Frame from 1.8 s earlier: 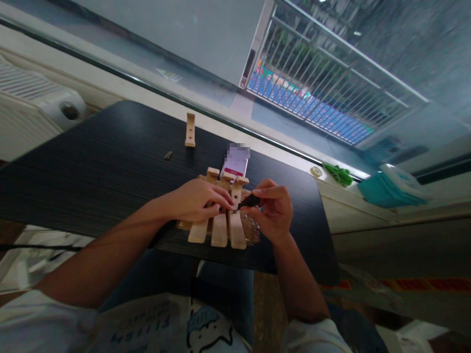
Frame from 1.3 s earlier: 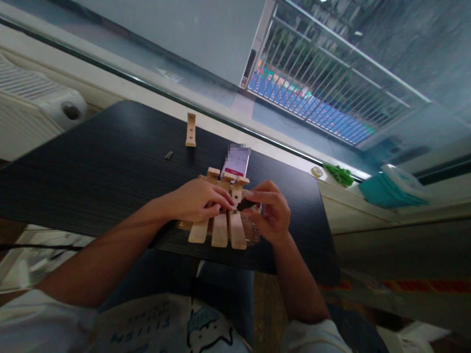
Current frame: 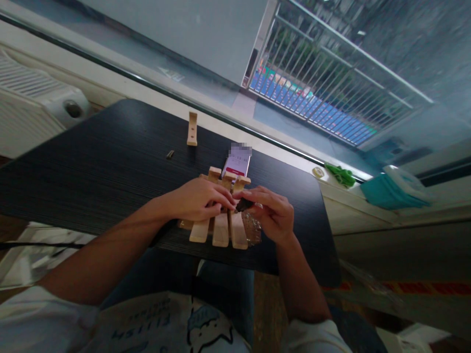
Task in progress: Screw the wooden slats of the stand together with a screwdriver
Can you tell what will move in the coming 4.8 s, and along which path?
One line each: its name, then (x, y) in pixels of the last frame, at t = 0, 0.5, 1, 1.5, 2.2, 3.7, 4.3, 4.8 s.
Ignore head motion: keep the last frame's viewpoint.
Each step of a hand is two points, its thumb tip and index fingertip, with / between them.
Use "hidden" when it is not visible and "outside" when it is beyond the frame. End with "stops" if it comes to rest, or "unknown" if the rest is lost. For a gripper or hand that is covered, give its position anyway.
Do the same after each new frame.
right hand: (247, 209)/(241, 194) (243, 211)/(245, 198) (243, 211)/(250, 198) (241, 212)/(251, 196) (252, 209)/(241, 195) (244, 206)/(254, 195) (255, 210)/(240, 197) (247, 214)/(239, 202)

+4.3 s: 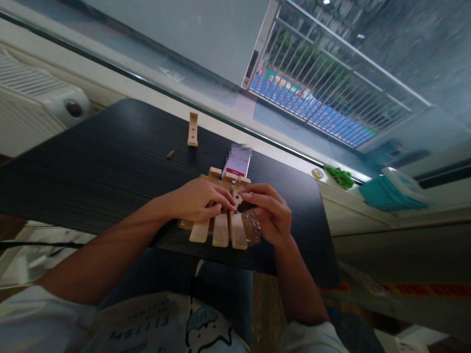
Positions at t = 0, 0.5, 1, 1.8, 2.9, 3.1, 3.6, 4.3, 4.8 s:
right hand: (254, 211)/(240, 198) (247, 214)/(240, 202) (245, 214)/(247, 200) (244, 213)/(255, 202) (244, 213)/(245, 201) (243, 213)/(246, 200) (240, 214)/(250, 200) (244, 208)/(250, 199) (250, 211)/(247, 199)

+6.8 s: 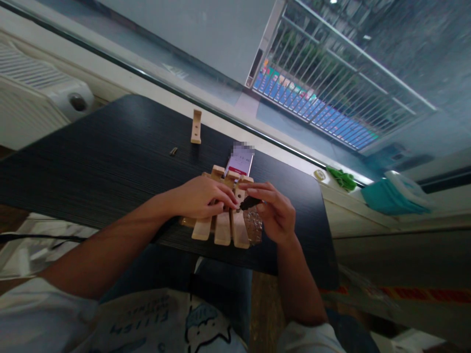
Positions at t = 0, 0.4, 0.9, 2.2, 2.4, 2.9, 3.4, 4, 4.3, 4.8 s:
right hand: (257, 208)/(245, 192) (252, 208)/(248, 193) (246, 208)/(252, 195) (253, 207)/(247, 190) (251, 207)/(245, 192) (246, 205)/(245, 193) (238, 211)/(244, 197) (239, 211)/(251, 195) (241, 208)/(248, 196) (249, 209)/(246, 191)

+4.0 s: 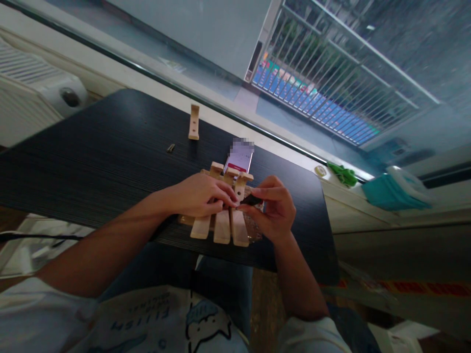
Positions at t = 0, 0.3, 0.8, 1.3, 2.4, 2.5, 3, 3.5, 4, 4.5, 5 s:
right hand: (238, 209)/(251, 193) (240, 205)/(247, 194) (249, 206)/(245, 188) (241, 208)/(240, 193) (243, 206)/(244, 190) (247, 206)/(245, 187) (256, 204)/(253, 185) (259, 205)/(257, 187) (260, 204)/(257, 184) (253, 205)/(255, 185) (245, 206)/(250, 189)

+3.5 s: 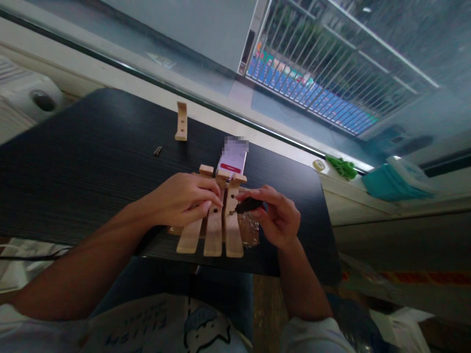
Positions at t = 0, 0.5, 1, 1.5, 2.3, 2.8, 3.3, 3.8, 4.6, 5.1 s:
left hand: (210, 203)/(222, 211) (211, 209)/(228, 215) (211, 211)/(228, 217) (211, 211)/(227, 218) (211, 209)/(226, 217) (211, 209)/(226, 217) (211, 211)/(228, 218) (214, 212)/(228, 218) stops
right hand: (252, 212)/(248, 193) (253, 211)/(248, 189) (245, 212)/(244, 192) (235, 214)/(239, 197) (238, 211)/(245, 191) (243, 211)/(236, 195) (242, 208)/(238, 192) (235, 213)/(233, 199) (242, 210)/(244, 194) (254, 207)/(247, 186)

